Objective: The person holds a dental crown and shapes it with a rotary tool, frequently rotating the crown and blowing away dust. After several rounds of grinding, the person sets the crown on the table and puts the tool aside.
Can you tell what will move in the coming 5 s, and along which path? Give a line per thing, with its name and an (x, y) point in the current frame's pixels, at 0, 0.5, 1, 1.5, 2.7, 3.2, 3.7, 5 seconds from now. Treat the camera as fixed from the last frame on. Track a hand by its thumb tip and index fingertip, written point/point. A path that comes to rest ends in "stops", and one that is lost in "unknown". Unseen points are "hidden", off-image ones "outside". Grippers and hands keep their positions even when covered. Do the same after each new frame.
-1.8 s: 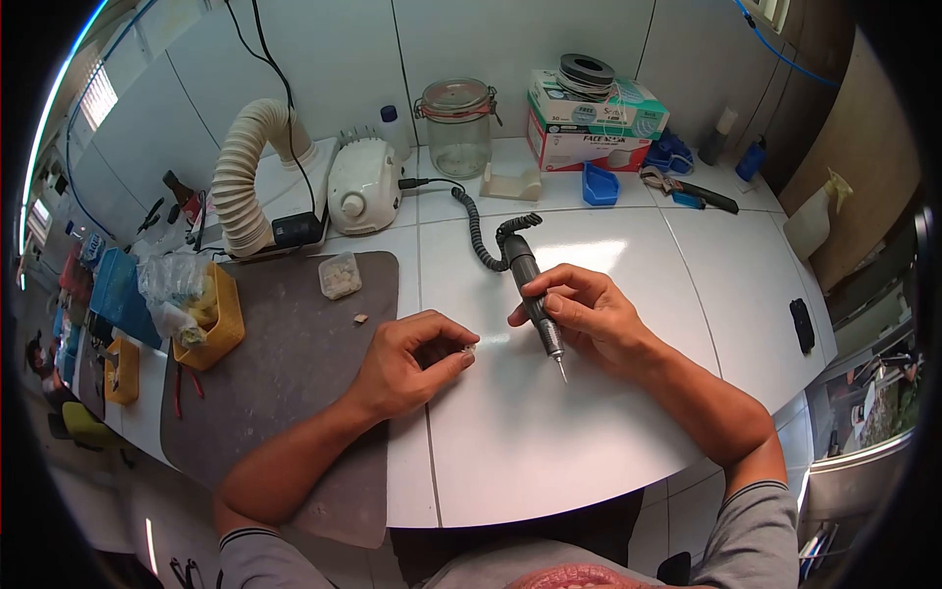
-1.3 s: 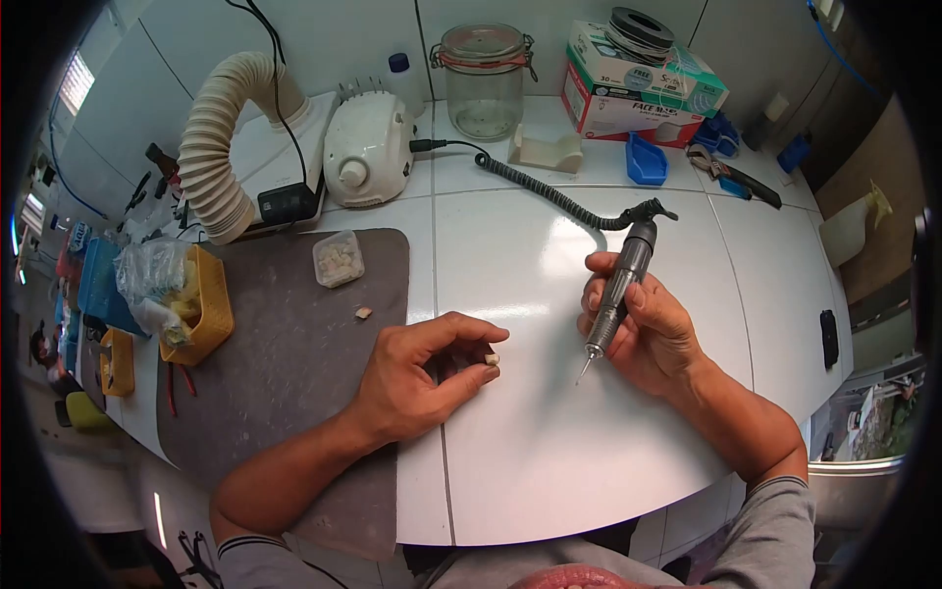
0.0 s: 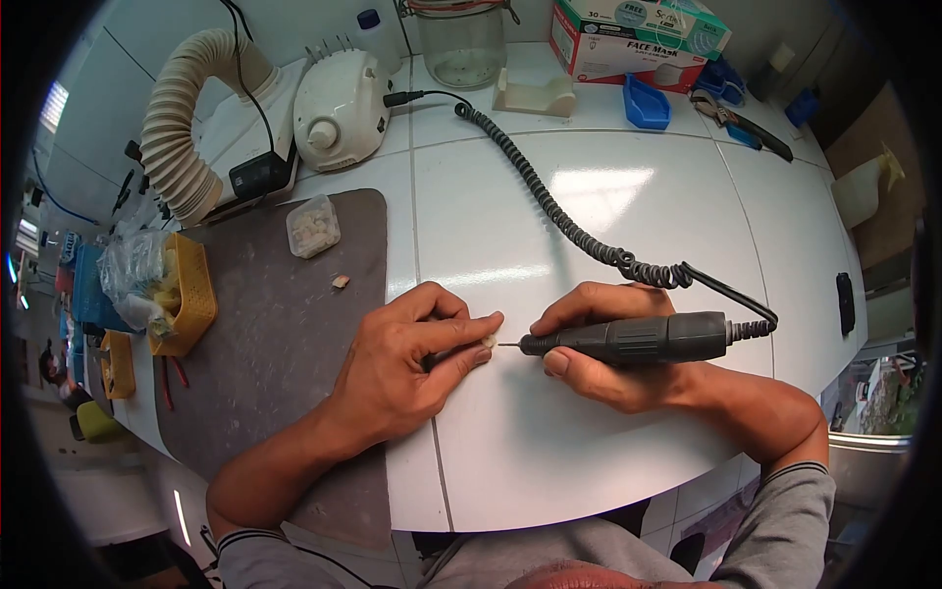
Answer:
dark gray corded rotary handpiece: (633, 340) (628, 343) (634, 347) (632, 351) (619, 350) (618, 354) (617, 358) (616, 362)
left hand: (483, 358)/(501, 319) (477, 356)/(485, 335) (480, 363)/(481, 343) stops
right hand: (551, 360)/(542, 325) (548, 363)/(536, 331) (550, 369)/(541, 337) (552, 371)/(538, 336) (541, 374)/(528, 338) (538, 375)/(526, 339) (538, 375)/(523, 340) (537, 381)/(523, 347)

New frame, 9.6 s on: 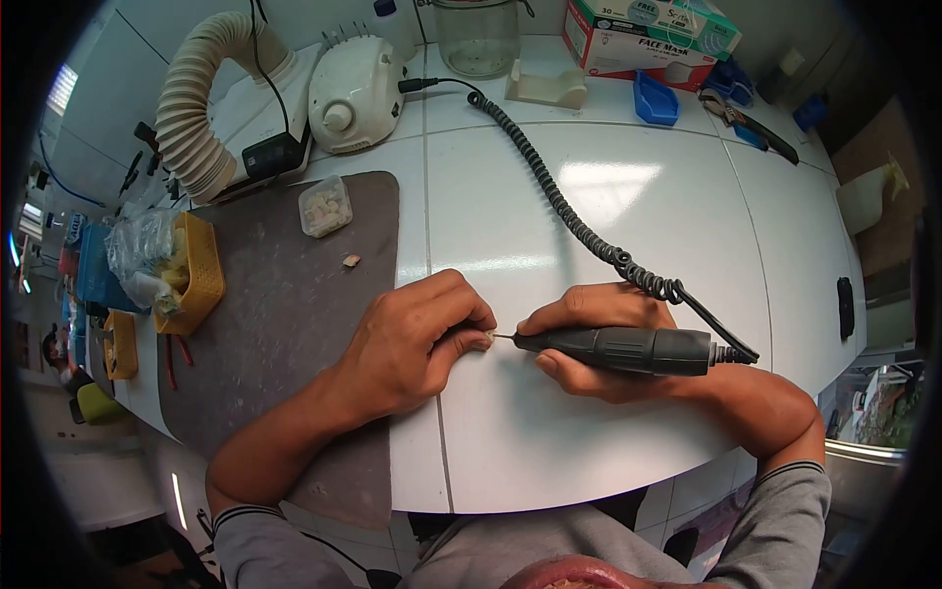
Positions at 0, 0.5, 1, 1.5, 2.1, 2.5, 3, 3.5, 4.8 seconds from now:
dark gray corded rotary handpiece: (618, 349) (619, 351) (618, 352) (619, 353) (619, 352) (620, 351) (621, 350) (666, 326) (615, 343)
right hand: (543, 367)/(529, 335) (545, 366)/(528, 338) (544, 369)/(527, 341) (544, 366)/(531, 337) (544, 364)/(531, 335) (545, 365)/(532, 336) (545, 365)/(532, 330) (588, 330)/(574, 276) (546, 351)/(532, 324)

